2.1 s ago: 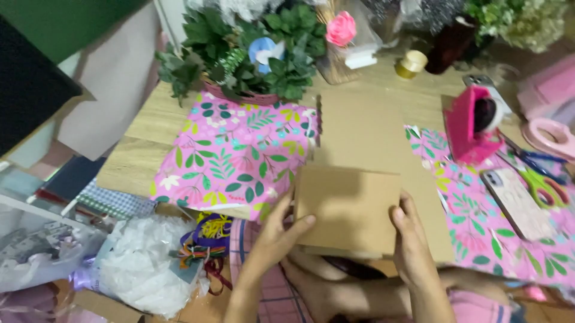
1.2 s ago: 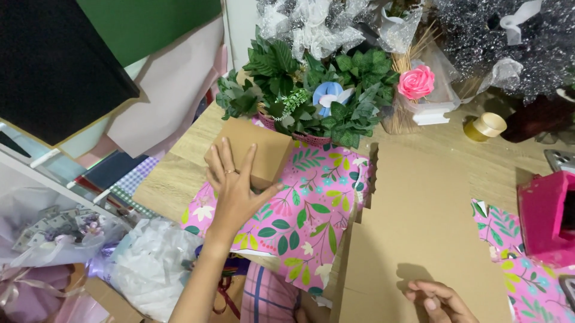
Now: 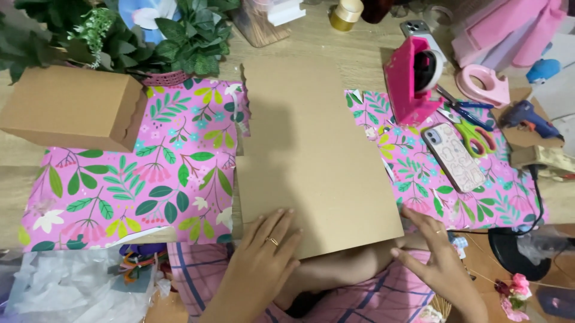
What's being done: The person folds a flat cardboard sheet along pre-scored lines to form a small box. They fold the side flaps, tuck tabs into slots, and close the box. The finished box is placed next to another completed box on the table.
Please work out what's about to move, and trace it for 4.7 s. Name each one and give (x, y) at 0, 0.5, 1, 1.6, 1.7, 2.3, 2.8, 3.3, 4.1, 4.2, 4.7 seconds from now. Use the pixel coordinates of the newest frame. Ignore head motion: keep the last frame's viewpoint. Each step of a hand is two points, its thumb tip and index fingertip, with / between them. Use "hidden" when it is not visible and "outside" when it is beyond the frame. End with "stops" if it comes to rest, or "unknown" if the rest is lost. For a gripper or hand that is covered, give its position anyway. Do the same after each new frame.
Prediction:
flat die-cut cardboard sheet: (310, 161) (309, 155) (314, 155) (313, 155) (313, 155) (313, 162) (316, 161) (316, 146) (310, 131) (309, 135) (310, 125)
left hand: (297, 261)/(299, 233) (285, 252)/(293, 226) (291, 257)/(295, 230) (294, 243)/(289, 233) (291, 236)/(287, 233) (293, 259)/(286, 241) (272, 245)/(291, 234) (273, 248)/(278, 240) (312, 191)/(300, 166) (328, 193)/(315, 168) (279, 176)/(266, 149)
right hand: (394, 252)/(402, 208) (388, 230)/(397, 196) (403, 215)/(412, 199) (397, 234)/(393, 208) (398, 236)/(394, 214) (403, 235)/(386, 220) (402, 236)/(382, 224) (401, 232)/(414, 208) (375, 185)/(376, 169) (352, 188)/(353, 166) (356, 179)/(369, 152)

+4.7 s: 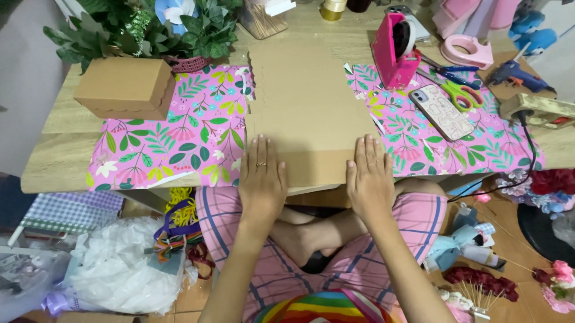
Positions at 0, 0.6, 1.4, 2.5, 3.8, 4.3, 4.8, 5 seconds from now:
flat die-cut cardboard sheet: (305, 119) (307, 118) (306, 121) (329, 162) (329, 130) (321, 134) (324, 127) (326, 127)
left hand: (282, 163)/(269, 141) (283, 161)/(272, 139) (299, 162)/(282, 138) (287, 226)/(298, 195) (278, 137)/(275, 133) (279, 142)/(278, 119) (313, 142)/(296, 121) (306, 134)/(295, 120)
right hand: (350, 162)/(361, 139) (345, 159)/(352, 134) (348, 161)/(347, 136) (416, 230)/(417, 228) (382, 157)/(381, 158) (372, 161)/(395, 129) (299, 180)/(323, 148) (283, 189)/(304, 154)

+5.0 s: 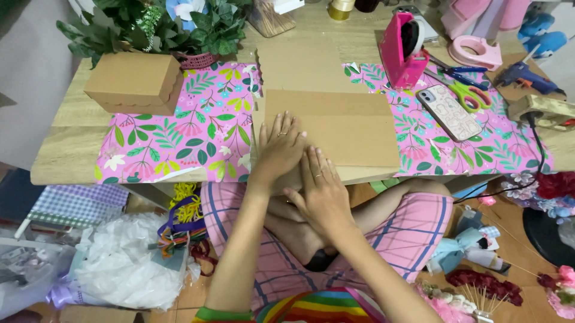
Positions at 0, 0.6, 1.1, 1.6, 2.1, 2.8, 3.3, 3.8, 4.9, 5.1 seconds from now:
flat die-cut cardboard sheet: (327, 127) (328, 125) (327, 125) (326, 122) (333, 128) (326, 163) (315, 157) (317, 155) (307, 152) (301, 153)
left hand: (307, 134)/(295, 119) (299, 120)/(293, 116) (297, 114)/(290, 114) (289, 111)/(285, 109) (275, 113)/(253, 86) (286, 152)/(294, 121) (360, 192)/(350, 166) (353, 190)/(353, 163) (334, 166)/(321, 141) (332, 165)/(319, 141)
right hand: (282, 190)/(304, 154) (306, 180)/(340, 149) (300, 186)/(329, 150) (371, 161)/(375, 150) (400, 145)/(407, 130) (293, 236)/(286, 212) (430, 203)/(417, 186) (388, 178)/(389, 168) (343, 195)/(354, 167) (352, 177)/(346, 151)

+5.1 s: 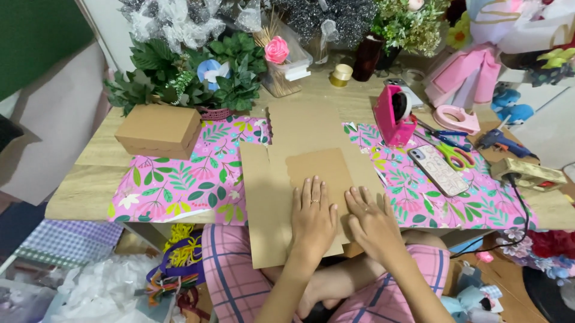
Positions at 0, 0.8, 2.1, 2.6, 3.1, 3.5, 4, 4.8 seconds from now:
flat die-cut cardboard sheet: (307, 193) (302, 194) (308, 201) (302, 206) (304, 213) (304, 211) (282, 219) (287, 217)
left hand: (335, 205)/(324, 183) (333, 205)/(321, 184) (297, 191)/(290, 172) (351, 215)/(336, 189) (375, 220)/(360, 196) (368, 219)/(356, 194) (372, 214)/(367, 190) (364, 193)/(358, 174)
right hand: (353, 217)/(347, 193) (342, 178)/(333, 165) (308, 256)/(313, 199) (427, 202)/(427, 184) (416, 230)/(421, 223) (402, 215)/(406, 186) (389, 226)/(386, 187) (357, 232)/(369, 207)

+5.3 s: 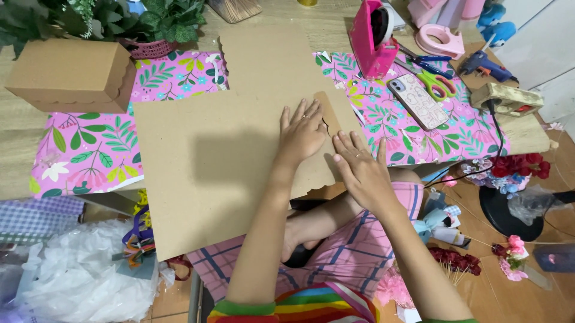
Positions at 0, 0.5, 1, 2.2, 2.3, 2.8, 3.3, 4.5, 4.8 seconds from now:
flat die-cut cardboard sheet: (247, 161) (247, 156) (248, 161) (250, 144) (251, 144) (251, 145) (249, 153) (249, 146) (248, 145)
left hand: (323, 124)/(321, 106) (323, 123)/(318, 101) (320, 107)/(312, 99) (318, 188)/(312, 172) (317, 186)/(311, 174) (318, 184)/(309, 177) (318, 180)/(309, 177) (314, 158)/(303, 144) (312, 155)/(285, 129)
right hand: (335, 156)/(333, 137) (323, 124)/(324, 110) (325, 115)/(327, 97) (353, 177)/(353, 166) (356, 172)/(351, 164) (348, 154)/(365, 125) (356, 143)/(361, 131) (335, 154)/(343, 144) (317, 163)/(342, 135)

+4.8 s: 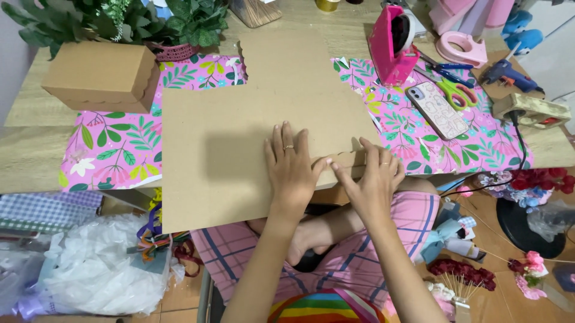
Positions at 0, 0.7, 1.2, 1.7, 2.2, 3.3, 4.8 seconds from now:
flat die-cut cardboard sheet: (267, 147) (267, 148) (271, 148) (281, 144) (283, 143) (281, 142) (286, 141)
left hand: (330, 159)/(304, 133) (315, 165)/(300, 136) (307, 180)/(302, 149) (323, 191)/(317, 158) (326, 194)/(308, 154) (308, 167)/(292, 158) (295, 177)/(284, 152)
right hand: (335, 168)/(361, 141) (358, 160)/(380, 139) (315, 171)/(321, 158) (332, 193)/(339, 183) (326, 185)/(319, 176) (318, 166)/(330, 169) (328, 166)/(335, 165)

